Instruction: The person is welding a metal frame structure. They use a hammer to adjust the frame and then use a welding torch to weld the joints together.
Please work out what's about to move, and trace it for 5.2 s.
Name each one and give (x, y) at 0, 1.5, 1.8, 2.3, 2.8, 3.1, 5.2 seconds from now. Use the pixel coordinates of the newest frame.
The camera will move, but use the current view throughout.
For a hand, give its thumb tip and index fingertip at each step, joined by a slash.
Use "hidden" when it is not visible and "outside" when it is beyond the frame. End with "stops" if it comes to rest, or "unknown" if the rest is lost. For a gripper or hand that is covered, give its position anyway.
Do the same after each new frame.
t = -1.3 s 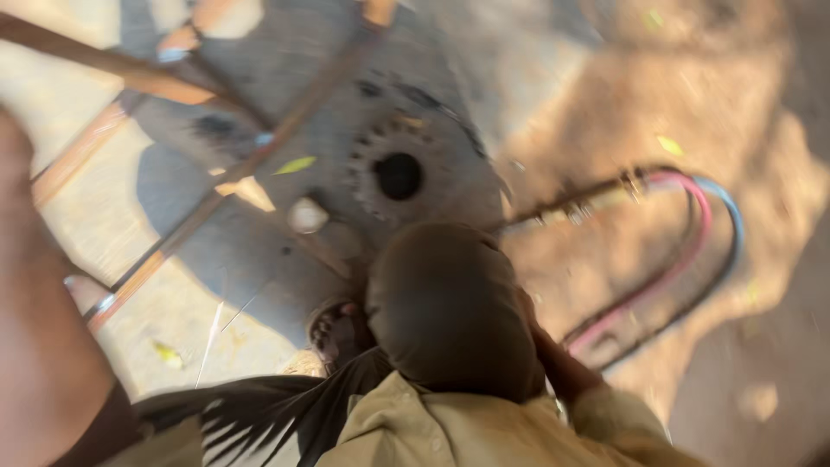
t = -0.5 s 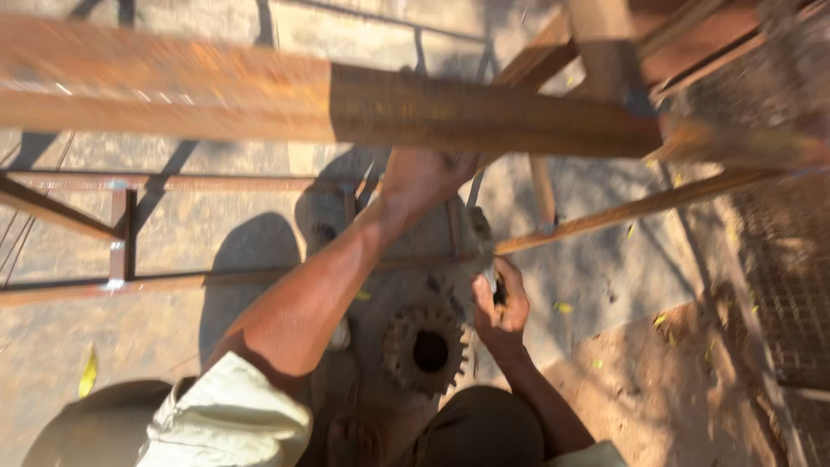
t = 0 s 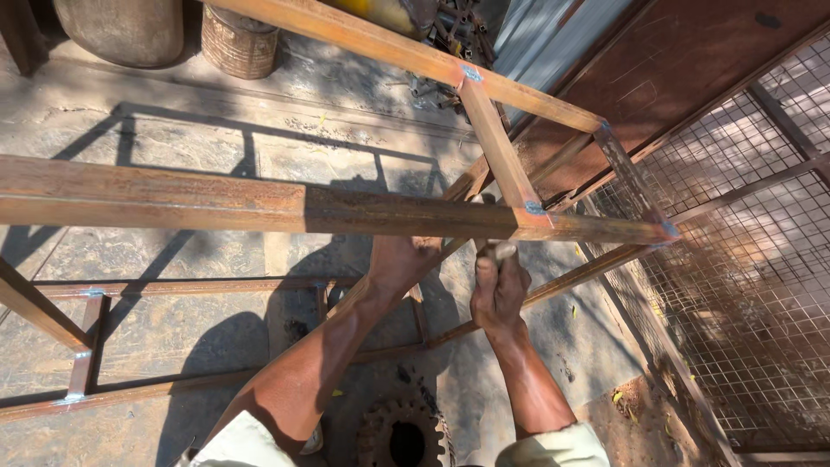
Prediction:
steel-handled hammer: (493, 246) (490, 307) (475, 313) (508, 308) (478, 281) (467, 295) (427, 283)
rusty square steel brace tube: (454, 197) (443, 212) (451, 206) (455, 207) (449, 206) (445, 206) hidden
left hand: (441, 240)/(438, 223) (449, 242)/(432, 236) (437, 234)/(428, 230) (450, 246)/(432, 224) (445, 246)/(436, 229) (447, 248)/(437, 226) (404, 271)/(410, 262)
right hand: (484, 274)/(486, 256) (530, 258)/(481, 278) (523, 265)/(473, 281) (480, 263)/(481, 258) (505, 271)/(489, 263) (506, 249)/(469, 279) (357, 285)/(360, 265)

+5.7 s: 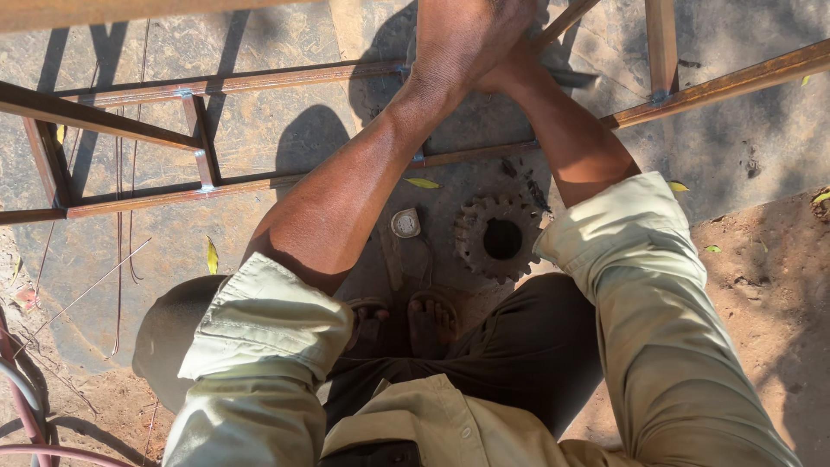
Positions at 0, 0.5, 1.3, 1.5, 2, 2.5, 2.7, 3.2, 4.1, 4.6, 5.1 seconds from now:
steel-handled hammer: (551, 78) (597, 237) (607, 192) (615, 223) stops
short thin wire piece: hidden hidden (296, 256) (307, 254) (351, 193) (410, 169) (412, 164) (412, 162) (421, 158) (745, 47) outside
rusty square steel brace tube: hidden hidden (428, 88) (428, 88) (428, 88) (428, 88) (446, 44) hidden hidden outside outside
left hand: (509, 28)/(526, 2) (351, 121)/(375, 104) (264, 261)/(266, 250) (292, 270)/(291, 254) (332, 216)/(336, 207) (368, 143)/(378, 129) (414, 65)/(415, 49) (437, 48)/(433, 48) (443, 43)/(445, 13) (463, 45)/(461, 16) (465, 36)/(474, 24)
right hand: (454, 67)/(461, 36) (597, 258)/(609, 242) (615, 207)/(619, 198) (554, 214)/(556, 202) (386, 219)/(379, 201) (408, 184)/(406, 185) (414, 171)/(414, 167) (413, 163)/(414, 157) (433, 165)/(435, 175) (771, 116)/(761, 147) (706, 34)/(745, 16)

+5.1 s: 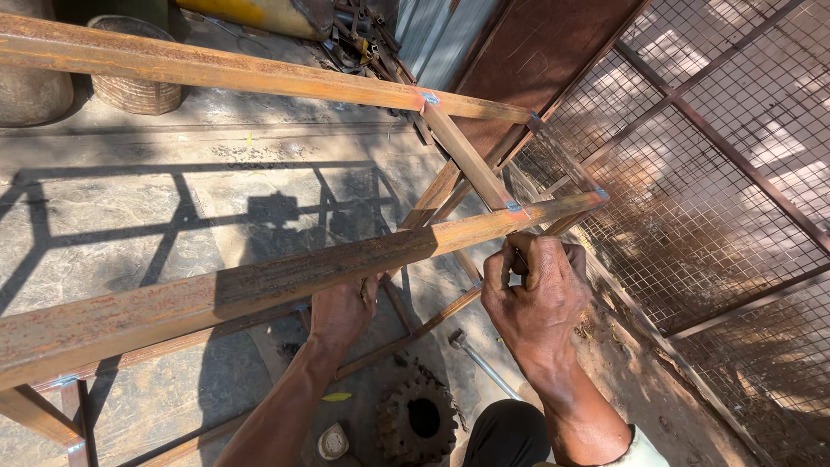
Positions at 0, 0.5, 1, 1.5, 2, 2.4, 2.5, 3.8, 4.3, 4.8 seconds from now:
steel-handled hammer: (489, 370) (489, 370) (489, 370) (489, 370) (489, 370) (497, 371) (493, 366) (421, 155) (431, 157) (427, 159)
short thin wire piece: (516, 239) (519, 229) (522, 229) (475, 332) (449, 388) (469, 371) stops
rusty square steel brace tube: (421, 214) (427, 213) (427, 211) (415, 218) (350, 269) hidden hidden (394, 224) stops
left hand: (373, 276)/(375, 269) (376, 281)/(370, 282) (376, 283)/(372, 285) (373, 277)/(373, 266) (409, 249)/(392, 268) (354, 244)/(343, 250) (361, 253)/(348, 240) (389, 260)/(383, 252) (382, 259)/(376, 254) (386, 264)/(377, 257)
right hand: (504, 252)/(513, 247) (510, 250)/(521, 246) (509, 251)/(519, 245) (526, 276)/(529, 274) (428, 420)/(427, 411) (476, 367)/(486, 355) (473, 364)/(477, 345) (401, 171)/(410, 167) (411, 177)/(419, 177) (414, 183)/(419, 182)

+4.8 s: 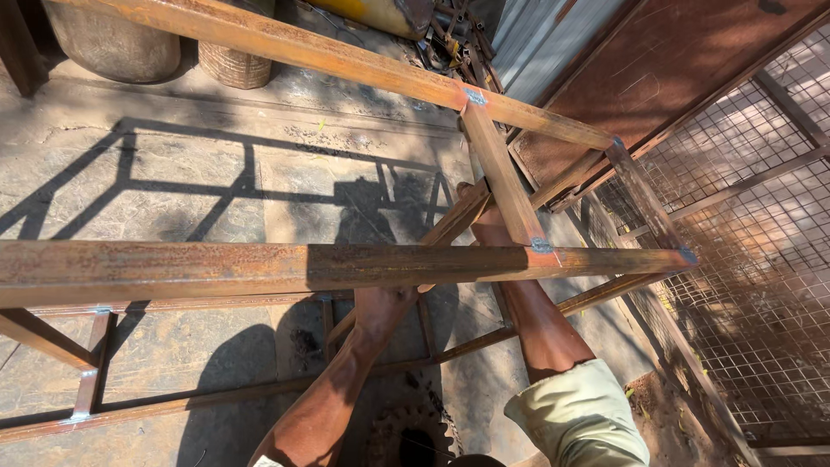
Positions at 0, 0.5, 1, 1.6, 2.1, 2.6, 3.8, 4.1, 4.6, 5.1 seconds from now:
steel-handled hammer: (477, 169) (469, 293) (516, 427) (505, 424) stops
short thin wire piece: (467, 423) (467, 423) (467, 423) (465, 415) (379, 358) (329, 375) (451, 321) (522, 289) (537, 279) (579, 313)
rusty square steel brace tube: (444, 231) (436, 237) (417, 281) (473, 298) (386, 291) (390, 288) (449, 240) (457, 233) (465, 225) (505, 205)
left hand: (413, 275)/(405, 265) (411, 281)/(402, 266) (410, 284)/(389, 283) (391, 293)/(393, 281) (371, 281)/(376, 274) (385, 289)/(382, 276) (384, 288)/(381, 280) (396, 286)/(395, 277) (399, 280)/(404, 273) (405, 289)/(402, 269)
right hand: (460, 193)/(467, 193) (458, 304)/(459, 307) (507, 443)/(517, 440) (428, 460)/(431, 445) (395, 405)/(382, 397) (333, 389)/(335, 380) (474, 392)/(472, 384) (551, 316)/(558, 310) (543, 294)/(554, 282) (582, 289)/(577, 284)

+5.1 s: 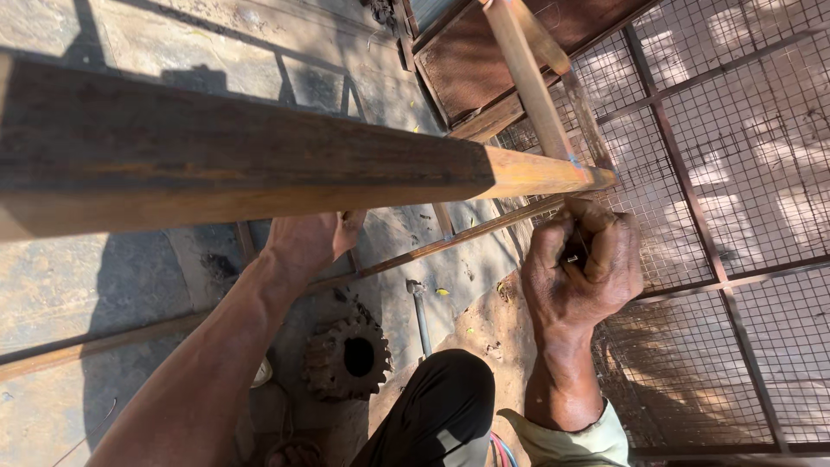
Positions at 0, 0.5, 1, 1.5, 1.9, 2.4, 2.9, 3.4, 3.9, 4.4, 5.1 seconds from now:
brass gas welding torch: (455, 429) (455, 429) (455, 429) (455, 429) (441, 439) (445, 441) outside (418, 396) (413, 403) (411, 402) (416, 392)
short thin wire piece: (580, 236) (592, 240) (575, 239) (454, 343) hidden hidden hidden hidden hidden hidden hidden
long bent filler rod: outside outside outside outside outside outside outside (80, 410) (187, 310) (154, 282) (152, 323)
rusty square steel brace tube: (473, 130) (432, 156) (391, 181) (301, 277) (339, 233) stops
left hand: (356, 211)/(350, 189) (365, 205)/(362, 184) (357, 207)/(356, 188) (253, 276)/(243, 267) (177, 321)/(181, 318) outside outside outside (147, 321)/(148, 309) (181, 282)/(155, 271) (167, 314)/(141, 315)
right hand: (569, 215)/(571, 211) (585, 226)/(577, 216) (568, 228)/(561, 210) (468, 363)/(464, 355) (416, 438)/(417, 417) (411, 466)/(407, 427) outside (413, 412)/(416, 426) (408, 412)/(404, 428) (403, 412)/(400, 427) (408, 399)/(403, 410)

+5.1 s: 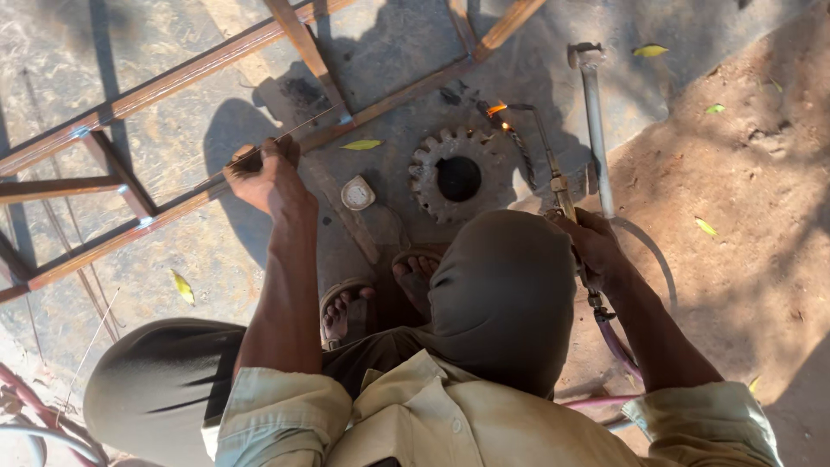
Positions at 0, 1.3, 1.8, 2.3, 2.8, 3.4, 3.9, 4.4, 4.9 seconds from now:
brass gas welding torch: (565, 205) (423, 168) stops
long bent filler rod: (266, 150) (281, 134) (277, 137) (278, 137) (280, 134) (282, 131) stops
left hand: (270, 142)/(250, 146) (276, 135)/(270, 138) (278, 137)/(267, 137) (272, 143)/(263, 141) (273, 143)/(264, 141) (274, 141)/(265, 142) (276, 140)/(269, 144) stops
right hand: (552, 214)/(547, 224) (407, 157)/(399, 177) stops

